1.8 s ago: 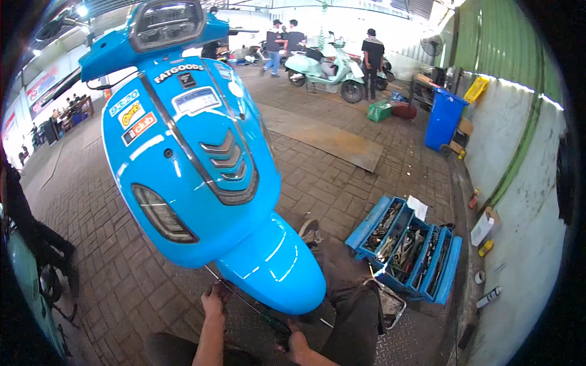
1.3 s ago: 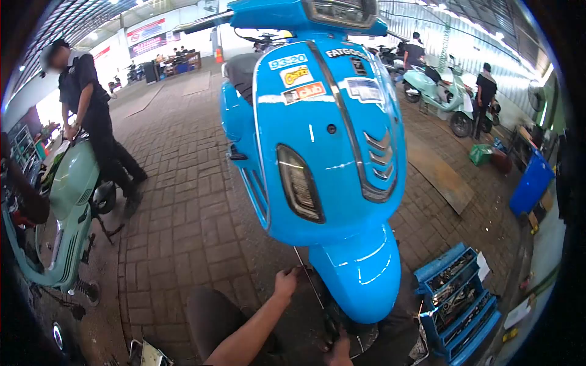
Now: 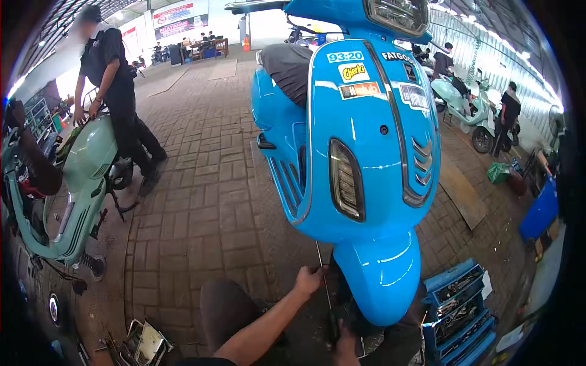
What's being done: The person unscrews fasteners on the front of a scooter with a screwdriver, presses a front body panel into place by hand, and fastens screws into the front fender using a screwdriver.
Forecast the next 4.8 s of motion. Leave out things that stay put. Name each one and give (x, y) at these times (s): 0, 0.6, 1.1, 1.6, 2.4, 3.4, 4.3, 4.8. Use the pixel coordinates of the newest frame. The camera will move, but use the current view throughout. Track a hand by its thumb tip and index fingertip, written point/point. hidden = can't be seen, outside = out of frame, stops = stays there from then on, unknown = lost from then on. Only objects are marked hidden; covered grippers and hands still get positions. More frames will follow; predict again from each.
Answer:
long screwdriver with green and black handle: (328, 296) (333, 290) (334, 291) (337, 289) (340, 314) (366, 337) (431, 286) (417, 267)
left hand: (327, 267)/(327, 271) (327, 265)/(329, 266) (326, 264)/(328, 265) (309, 262)/(313, 259) (305, 250)/(309, 246) (332, 259)/(348, 255) (408, 261)/(400, 258) (407, 262)/(391, 258)
right hand: (339, 323)/(341, 318) (340, 316)/(347, 313) (343, 315)/(342, 317) (342, 311)/(347, 310) (351, 345)/(358, 345) outside (434, 312)/(438, 303) (421, 288)/(422, 281)

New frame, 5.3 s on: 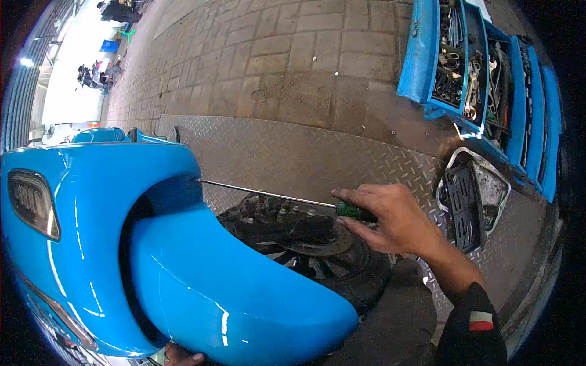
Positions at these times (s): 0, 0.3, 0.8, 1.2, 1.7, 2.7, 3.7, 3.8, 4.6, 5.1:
long screwdriver with green and black handle: (298, 199) (296, 199) (299, 205) (300, 204) (306, 204) (300, 207) (246, 281) (280, 290) (239, 268) (242, 254)
left hand: outside/(195, 350) outside/(190, 354) (185, 364)/(180, 352) (183, 364)/(174, 352) (187, 365)/(172, 355) (191, 360)/(176, 352) (272, 311)/(284, 257) (270, 317)/(283, 270) (251, 302)/(245, 259) (261, 281)/(254, 265)
right hand: (347, 223)/(343, 196) (345, 224)/(339, 196) (342, 230)/(346, 198) (352, 217)/(355, 201) (366, 213)/(364, 198) (360, 231)/(360, 211) outside/(267, 341) (313, 67)/(248, 103) (193, 143)/(201, 152) (318, 347)/(286, 311)

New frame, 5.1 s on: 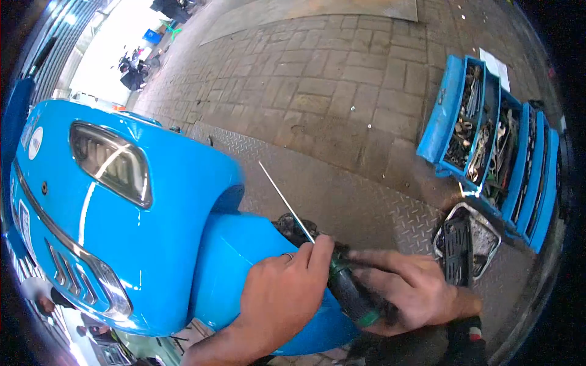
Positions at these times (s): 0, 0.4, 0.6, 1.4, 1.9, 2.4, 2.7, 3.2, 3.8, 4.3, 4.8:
long screwdriver with green and black handle: (316, 245) (343, 229) (339, 223) (338, 208) (337, 210) (336, 213) (334, 224) (334, 222) (348, 223) (357, 222) (336, 225)
left hand: (317, 269)/(317, 256) (342, 275)/(338, 243) (343, 279)/(341, 242) (347, 287)/(343, 253) (346, 291)/(342, 255) (349, 290)/(345, 256) (350, 288)/(345, 253) (350, 291)/(346, 255) (353, 300)/(352, 264) (345, 302)/(346, 266) (345, 303)/(353, 264)
right hand: (356, 313)/(356, 271) (385, 267)/(382, 244) (383, 258)/(385, 228) (376, 233)/(381, 210) unknown

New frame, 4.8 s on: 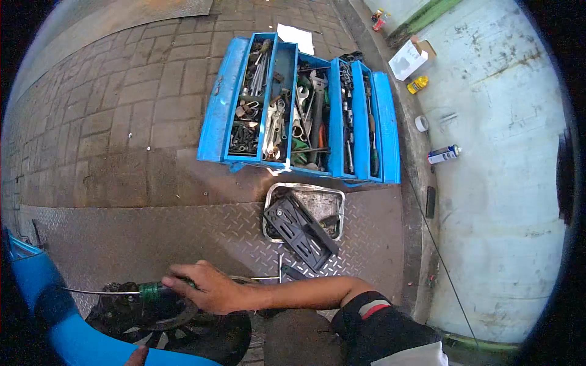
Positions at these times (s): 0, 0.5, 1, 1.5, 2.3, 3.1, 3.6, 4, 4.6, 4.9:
long screwdriver with green and black handle: (130, 293) (130, 296) (127, 297) (115, 296) (251, 304) hidden hidden hidden hidden outside
right hand: (171, 290)/(172, 273) (178, 305)/(162, 280) (156, 299)/(166, 287) (156, 311)/(152, 287) (344, 337)/(335, 300) unknown

